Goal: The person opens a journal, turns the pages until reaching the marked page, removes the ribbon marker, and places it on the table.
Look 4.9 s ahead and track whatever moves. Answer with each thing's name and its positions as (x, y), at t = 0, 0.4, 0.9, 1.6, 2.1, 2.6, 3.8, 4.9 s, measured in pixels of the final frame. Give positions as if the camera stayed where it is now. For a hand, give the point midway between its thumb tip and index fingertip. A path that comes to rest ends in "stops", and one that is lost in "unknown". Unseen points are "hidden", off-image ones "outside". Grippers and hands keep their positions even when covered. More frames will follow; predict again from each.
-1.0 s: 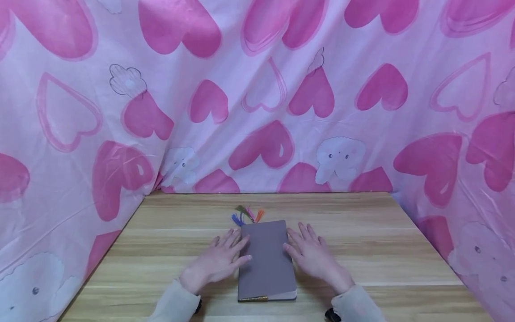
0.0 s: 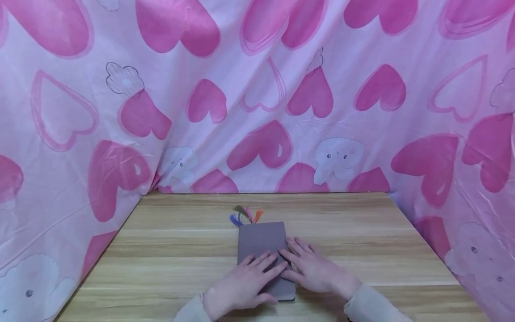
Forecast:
gray-covered journal: (265, 261) (265, 261) (265, 260) (264, 260) (265, 259) (261, 259) (244, 259) (244, 258)
left hand: (283, 285) (279, 286) (276, 285) (267, 279) (255, 280) (240, 265) (223, 253) (226, 256)
right hand: (282, 264) (288, 279) (289, 273) (286, 234) (276, 254) (265, 280) (283, 289) (260, 282)

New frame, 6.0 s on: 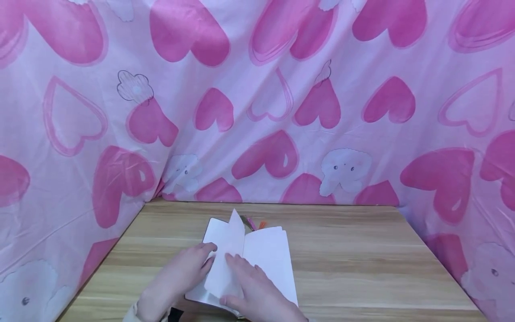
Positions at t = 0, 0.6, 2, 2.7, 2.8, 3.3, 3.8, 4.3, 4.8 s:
left hand: (216, 257) (226, 252) (233, 267) (230, 266) (231, 265) (230, 264) (221, 268) (217, 266) (210, 263)
right hand: (223, 279) (220, 292) (263, 301) (273, 297) (274, 294) (265, 283) (251, 276) (239, 263) (217, 283)

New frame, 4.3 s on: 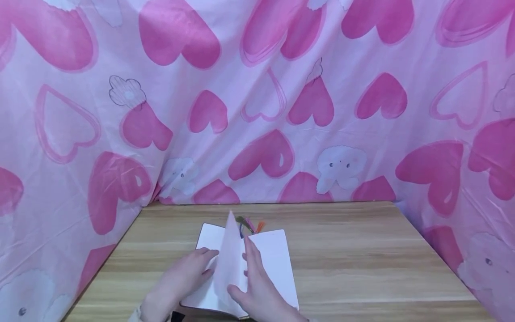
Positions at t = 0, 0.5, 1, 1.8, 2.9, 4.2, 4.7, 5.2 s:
left hand: (215, 267) (208, 264) (212, 257) (222, 277) (215, 271) (218, 271) (217, 274) (216, 266)
right hand: (236, 264) (215, 284) (209, 297) (223, 314) (264, 300) (256, 269) (254, 248) (234, 272)

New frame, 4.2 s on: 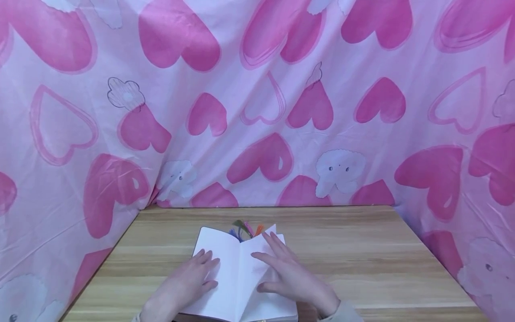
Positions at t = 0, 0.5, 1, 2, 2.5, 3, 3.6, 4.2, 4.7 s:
left hand: (216, 275) (215, 279) (214, 271) (225, 258) (223, 277) stops
right hand: (255, 274) (253, 252) (232, 277) (223, 303) (231, 315) (263, 303) (268, 307) (274, 299) (273, 278)

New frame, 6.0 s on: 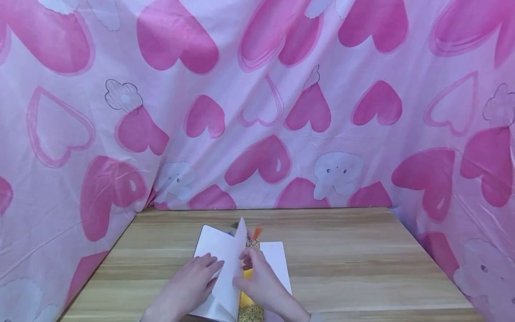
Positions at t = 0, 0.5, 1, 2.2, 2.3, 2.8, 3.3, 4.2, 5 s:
yellow bookmark with blue tassel: (249, 281) (249, 281) (249, 281) (249, 281) (249, 281) (249, 281) (247, 279) (271, 247) (310, 245)
left hand: (219, 276) (215, 266) (231, 277) (219, 284) stops
right hand: (236, 273) (224, 288) (218, 297) (241, 266) (245, 260) (263, 256) (253, 274) (279, 242) (317, 243)

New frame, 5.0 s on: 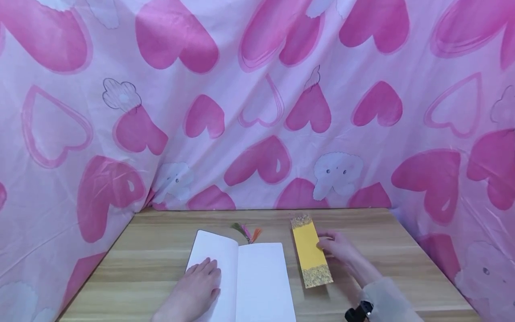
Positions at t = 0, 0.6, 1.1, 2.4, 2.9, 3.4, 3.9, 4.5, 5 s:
yellow bookmark with blue tassel: (310, 247) (314, 269) (314, 274) (313, 280) stops
right hand: (317, 244) (323, 267) (324, 273) (311, 267) (278, 278) (260, 302) (262, 308) (275, 296) (264, 263)

